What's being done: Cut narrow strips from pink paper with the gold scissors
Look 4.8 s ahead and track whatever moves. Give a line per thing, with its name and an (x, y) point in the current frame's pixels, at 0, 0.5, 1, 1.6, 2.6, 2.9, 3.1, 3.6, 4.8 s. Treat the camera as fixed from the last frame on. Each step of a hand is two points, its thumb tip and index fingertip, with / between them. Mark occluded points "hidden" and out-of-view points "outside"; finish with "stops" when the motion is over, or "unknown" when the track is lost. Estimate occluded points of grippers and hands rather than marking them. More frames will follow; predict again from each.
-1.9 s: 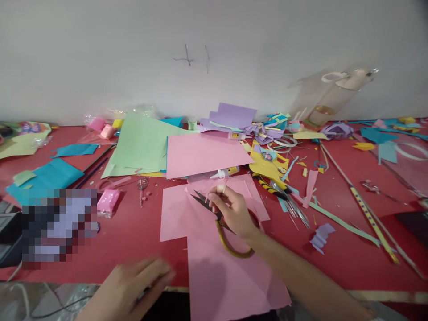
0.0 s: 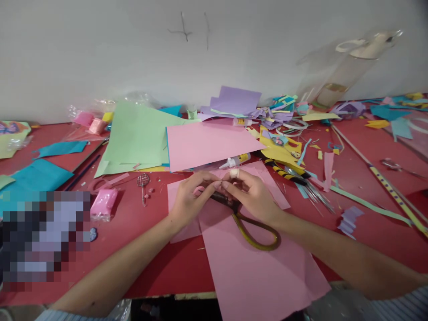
narrow pink paper strip: (221, 185) (221, 187) (223, 189) (224, 190) (228, 193) (230, 203) (222, 211) (220, 205) (211, 225)
left hand: (218, 183)/(219, 184) (217, 183)/(219, 185) (219, 187)/(219, 187) (220, 187)/(221, 189) (221, 188)/(221, 189) (222, 189)/(223, 192) (223, 191)/(223, 193) (223, 194)/(226, 196) (218, 193)/(233, 191)
right hand: (222, 183)/(224, 187) (223, 188)/(222, 189) (225, 185)/(225, 190) (226, 188)/(228, 192) (227, 189)/(227, 190) (227, 192)/(228, 192) (226, 196)/(228, 192) (227, 197)/(229, 190) (228, 191)/(230, 192)

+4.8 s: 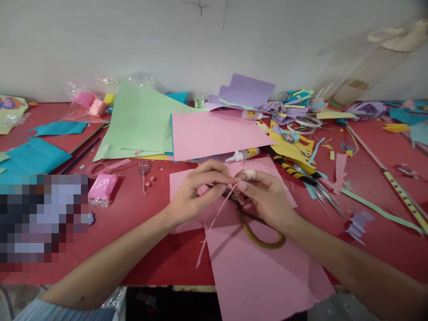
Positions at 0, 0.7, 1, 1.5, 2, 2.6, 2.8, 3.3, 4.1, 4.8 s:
narrow pink paper strip: (215, 218) (243, 236) (239, 222) (257, 217) (258, 218) (263, 227) (265, 228) (259, 223) (254, 219) (261, 228)
left hand: (225, 185)/(243, 184) (238, 196)/(240, 196) (235, 193)/(236, 193) (229, 184)/(228, 184) (230, 186)/(232, 185) (233, 187)/(236, 186) (233, 188)/(236, 185) (230, 185)/(232, 186) (226, 184)/(231, 184) (233, 189)/(235, 191)
right hand: (236, 184)/(237, 185) (238, 200)/(237, 202) (234, 197)/(237, 194) (233, 186)/(234, 187) (234, 186)/(235, 188) (238, 185)/(239, 186) (240, 185)/(240, 185) (237, 185)/(236, 188) (237, 188)/(236, 189) (240, 196)/(240, 195)

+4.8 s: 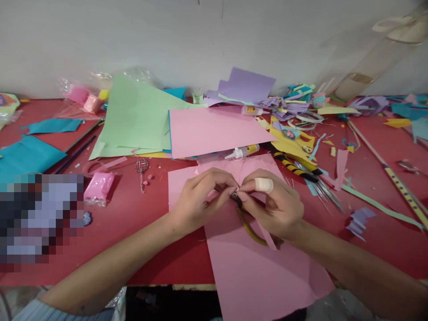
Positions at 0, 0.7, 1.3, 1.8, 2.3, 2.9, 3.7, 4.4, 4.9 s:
narrow pink paper strip: (261, 227) (246, 214) (214, 224) (218, 222) (219, 242) (238, 241) (246, 216) (258, 220) (247, 218)
right hand: (240, 194)/(240, 193) (242, 193)/(240, 191) (238, 190)/(241, 190) (239, 188)/(242, 182) (242, 194)/(242, 191) (236, 194)/(241, 186) (237, 187)/(238, 185) stops

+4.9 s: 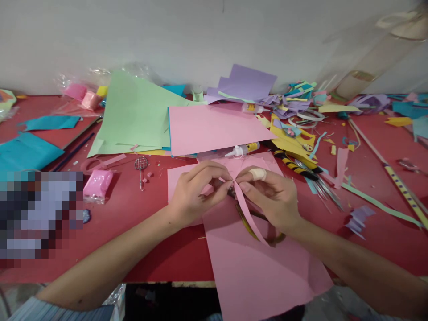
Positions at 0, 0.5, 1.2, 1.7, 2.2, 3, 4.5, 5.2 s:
narrow pink paper strip: (247, 216) (217, 221) (204, 236) (215, 246) (210, 244) (213, 251) (227, 224) (269, 220)
left hand: (230, 181)/(231, 182) (233, 185)/(232, 185) (238, 189)/(238, 191) (240, 197)/(241, 199) (240, 197)/(242, 197) (237, 194)/(235, 194) (228, 181)/(229, 180) (231, 179)/(229, 182)
right hand: (239, 185)/(238, 185) (235, 189)/(240, 184) (238, 192)/(243, 191) (241, 199)/(245, 197) (239, 197)/(244, 195) (237, 197)/(241, 187) (239, 182)/(236, 181) (234, 180)/(233, 181)

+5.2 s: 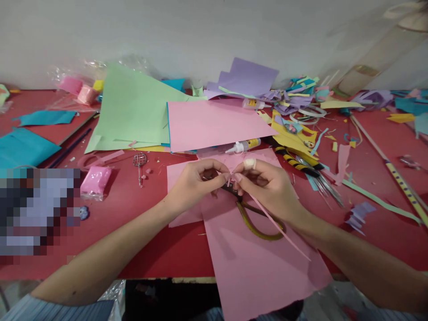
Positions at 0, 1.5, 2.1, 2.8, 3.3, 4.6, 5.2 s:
narrow pink paper strip: (270, 217) (235, 183) (237, 187) (234, 187) (236, 189) (273, 219) (271, 215)
left hand: (232, 175)/(230, 178) (232, 181)/(235, 177) (231, 184)/(235, 179) (226, 183)/(232, 178) (231, 184)/(232, 182) (233, 182)/(234, 180) (235, 179)/(234, 177)

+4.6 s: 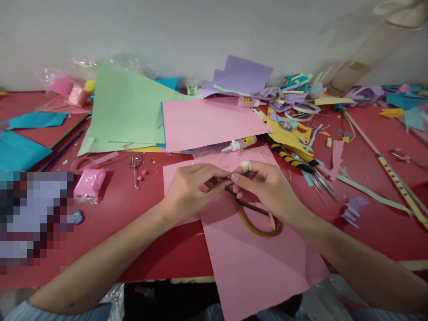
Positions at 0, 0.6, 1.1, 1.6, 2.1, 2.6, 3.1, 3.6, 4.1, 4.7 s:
narrow pink paper strip: (270, 217) (267, 213) (266, 213) (267, 213) (255, 194) (227, 224) (263, 249) (270, 207) (229, 177) (231, 181)
left hand: (229, 181)/(230, 178) (230, 178)/(230, 176) (228, 180)/(229, 178) (229, 179)/(230, 177) (227, 176)/(227, 176) (225, 180)/(230, 179) (238, 188)/(239, 181) (232, 182)/(231, 181) (228, 178)/(230, 178) (227, 177)/(232, 178)

